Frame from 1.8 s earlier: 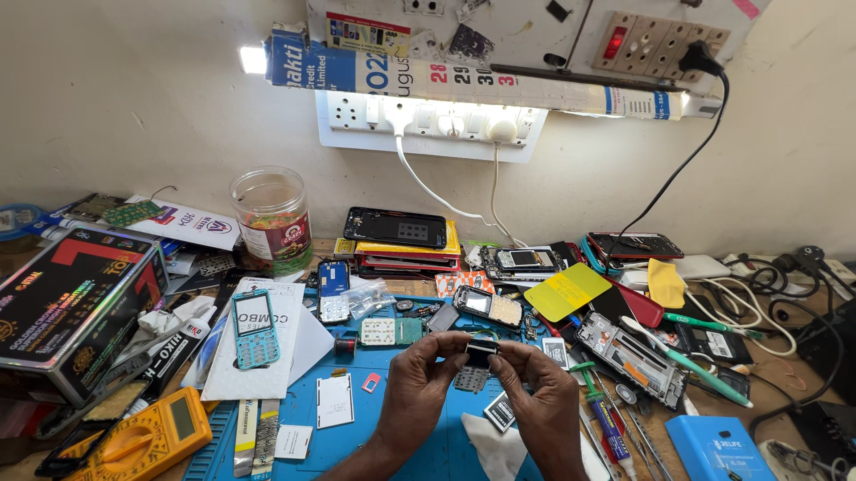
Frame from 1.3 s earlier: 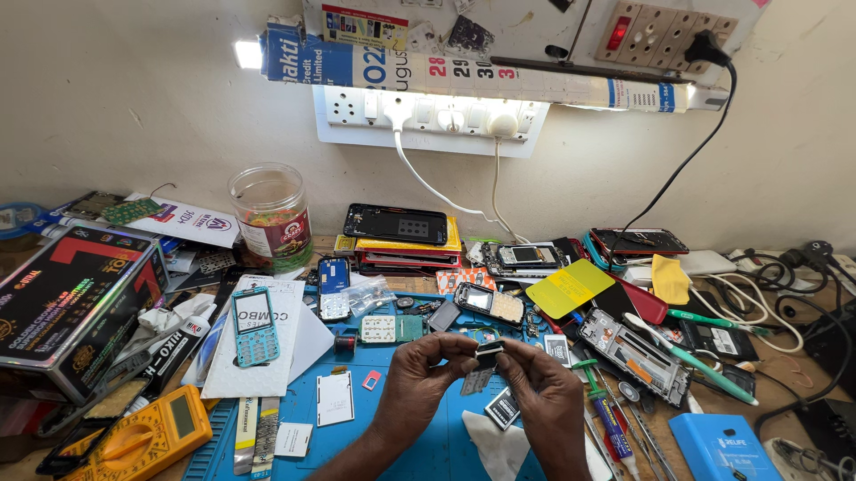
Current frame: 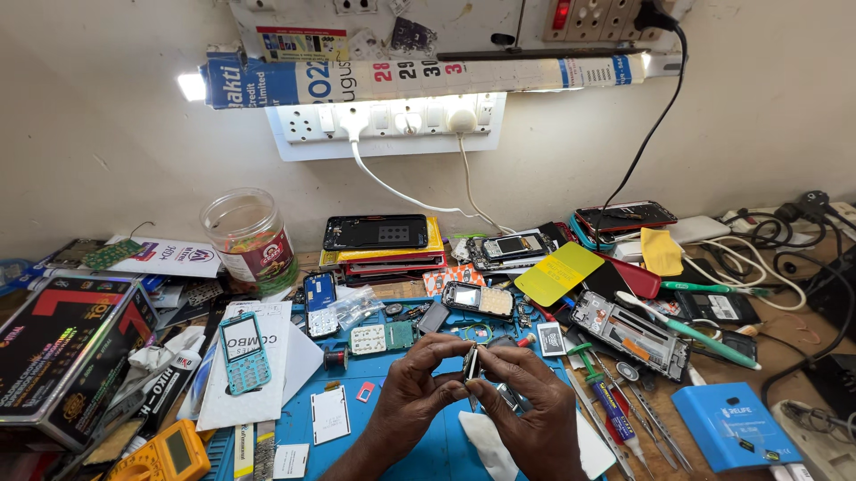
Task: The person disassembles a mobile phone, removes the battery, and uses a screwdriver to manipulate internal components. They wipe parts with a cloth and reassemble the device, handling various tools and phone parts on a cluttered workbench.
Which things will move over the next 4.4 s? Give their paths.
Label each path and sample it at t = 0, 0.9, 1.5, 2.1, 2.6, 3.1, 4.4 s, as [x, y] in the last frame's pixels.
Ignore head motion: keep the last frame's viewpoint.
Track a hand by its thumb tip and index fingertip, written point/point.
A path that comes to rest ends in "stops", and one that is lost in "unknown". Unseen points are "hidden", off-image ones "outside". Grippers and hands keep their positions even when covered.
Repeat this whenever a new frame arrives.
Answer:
keypad phone circuit board with screen: [472, 370] [471, 375] [477, 375] [477, 376] [481, 383] [466, 386] [486, 402]
left hand: [467, 387]/[475, 349] [470, 388]/[470, 345] [474, 390]/[477, 353] [474, 394]/[476, 349] [478, 403]/[482, 359] [483, 411]/[474, 362] [479, 430]/[482, 380]
right hand: [472, 387]/[478, 349] [477, 384]/[477, 351] [480, 385]/[486, 360] [481, 390]/[484, 347] [483, 398]/[487, 368] [505, 390]/[498, 358] [511, 388]/[502, 380]

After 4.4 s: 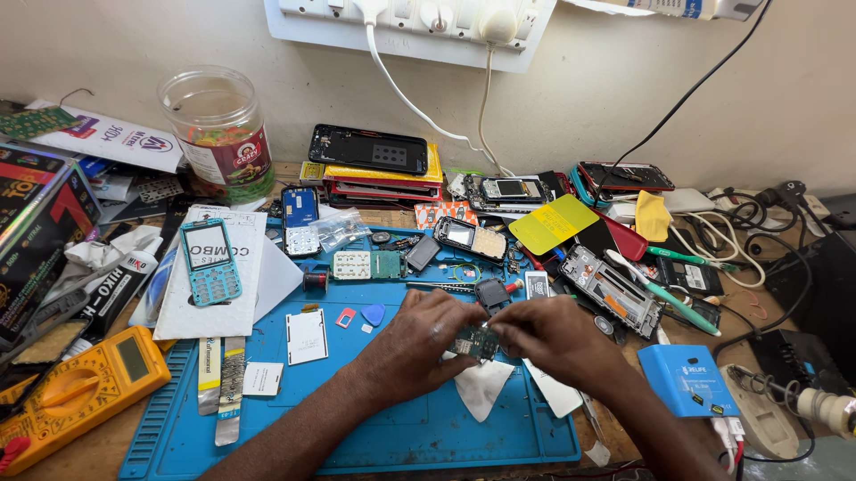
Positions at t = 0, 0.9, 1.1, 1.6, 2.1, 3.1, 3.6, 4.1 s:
keypad phone circuit board with screen: [475, 342] [447, 289] [447, 296] [458, 301] [460, 300] [450, 302] [473, 297] [466, 298]
left hand: [466, 368]/[478, 320] [442, 284]/[446, 258] [444, 288]/[446, 260] [462, 314]/[466, 279] [462, 316]/[468, 281] [471, 321]/[464, 276] [464, 314]/[478, 278] [452, 300]/[466, 285]
right hand: [502, 333]/[492, 323] [443, 332]/[461, 293] [455, 333]/[471, 292] [477, 307]/[475, 288] [478, 306]/[479, 285] [487, 311]/[492, 282] [477, 312]/[498, 285] [477, 302]/[485, 278]

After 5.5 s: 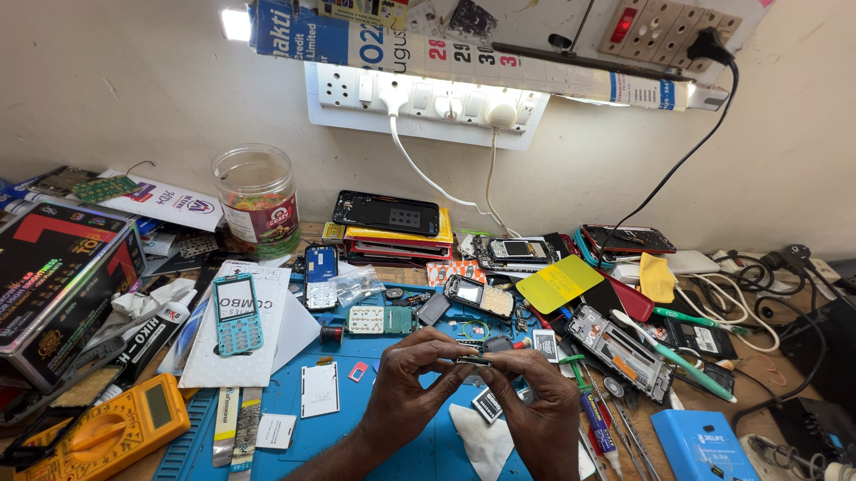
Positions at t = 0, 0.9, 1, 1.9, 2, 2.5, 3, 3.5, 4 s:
keypad phone circuit board with screen: [472, 363] [473, 370] [471, 375] [446, 374] [440, 367] [442, 359] [436, 373] [434, 371] [444, 365]
white wiping cloth: [483, 440] [483, 440] [483, 440] [457, 337] [448, 330] [474, 319] [441, 336] [437, 327] [498, 289]
left hand: [471, 372]/[475, 353] [457, 348]/[465, 334] [458, 350]/[466, 338] [411, 316]/[458, 322] [406, 316]/[452, 321] [397, 313]/[447, 320] stops
right hand: [484, 374]/[487, 358] [486, 372]/[484, 352] [495, 371]/[493, 348] [454, 397]/[456, 348] [434, 413]/[445, 339] [484, 373]/[493, 323] [415, 428]/[439, 344] [408, 421]/[438, 342] [517, 310]/[517, 286]

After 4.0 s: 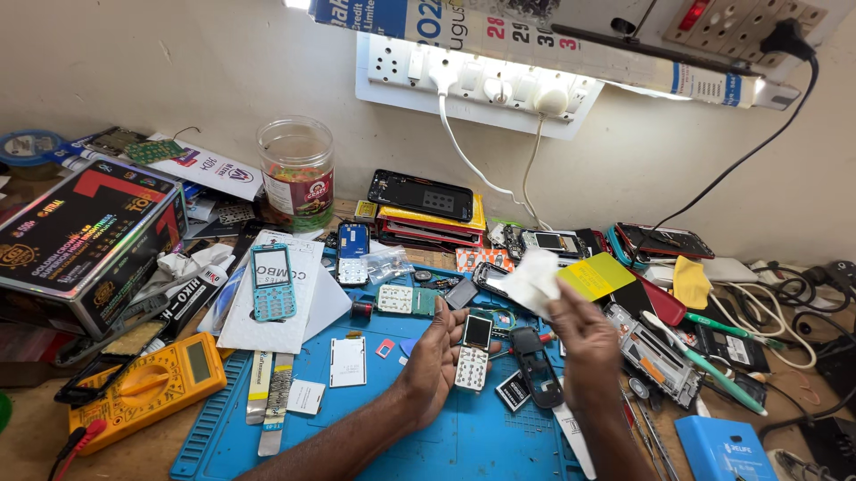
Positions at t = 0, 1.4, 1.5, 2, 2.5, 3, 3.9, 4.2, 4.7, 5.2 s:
keypad phone circuit board with screen: [473, 351] [470, 361] [469, 361] [478, 352] [469, 344] [484, 344] [450, 299] [424, 292] [419, 303] [424, 311]
white wiping cloth: [534, 281] [487, 343] [485, 344] [518, 333] [482, 311] [529, 310] [503, 330] stops
left hand: [438, 299]/[476, 313] [443, 306]/[482, 319] [443, 307]/[484, 321] [439, 303]/[480, 317] [431, 300]/[473, 306] [454, 303]/[487, 307] [491, 283]/[515, 297] [437, 264]/[459, 276] [407, 262]/[428, 278] [411, 264]/[428, 274]
right hand: [554, 303]/[555, 279] [488, 333]/[478, 310] [487, 340]/[482, 314] [528, 332]/[523, 309] [457, 389]/[472, 319] [507, 363]/[515, 323] outside outside outside outside

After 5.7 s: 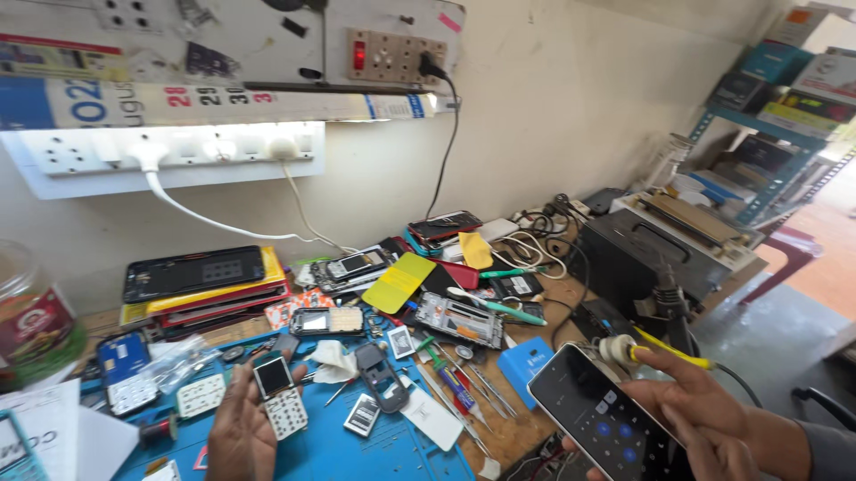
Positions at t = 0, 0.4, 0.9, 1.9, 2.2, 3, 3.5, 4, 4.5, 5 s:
keypad phone circuit board with screen: [281, 397] [280, 397] [285, 381] [273, 396] [275, 397] [274, 400] [279, 400] [281, 400] [281, 400] [236, 383]
large smartphone with pale back: [605, 421] [568, 382] [536, 307] [425, 275] [411, 275] [400, 269] [401, 267] [394, 261] [393, 260] [346, 269]
left hand: [234, 373]/[267, 355] [230, 378]/[260, 359] [245, 360]/[267, 348] [231, 374]/[261, 355] [234, 373]/[261, 357] [228, 377]/[258, 359] [232, 376]/[261, 361] [239, 376]/[266, 359] [240, 379]/[266, 358] [188, 368]/[234, 342]
right hand: [637, 353]/[577, 408] [658, 365]/[632, 332] [501, 330]/[517, 307] [439, 314]/[471, 257] [425, 311]/[452, 265] [466, 291]/[452, 278] [455, 289]/[439, 263] [402, 293]/[430, 241] [405, 283]/[439, 234] [372, 360]/[368, 345]

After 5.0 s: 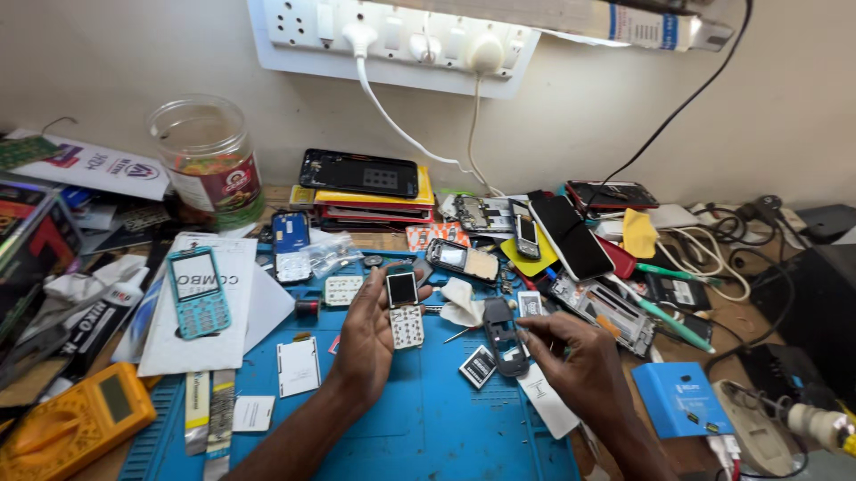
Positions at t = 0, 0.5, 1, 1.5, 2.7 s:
keypad phone circuit board with screen: [404, 307] [425, 334] [421, 325] [390, 289] [457, 348]
white wiping cloth: [460, 302] [460, 302] [482, 311] [589, 279] [532, 310]
left hand: [374, 278]/[409, 268] [387, 289]/[427, 286] [392, 293]/[420, 283] [353, 265]/[385, 253] [438, 310]/[453, 306]
right hand: [529, 341]/[527, 323] [471, 343]/[475, 303] [501, 313]/[502, 300] [605, 297]/[601, 275] [380, 298]/[373, 283]

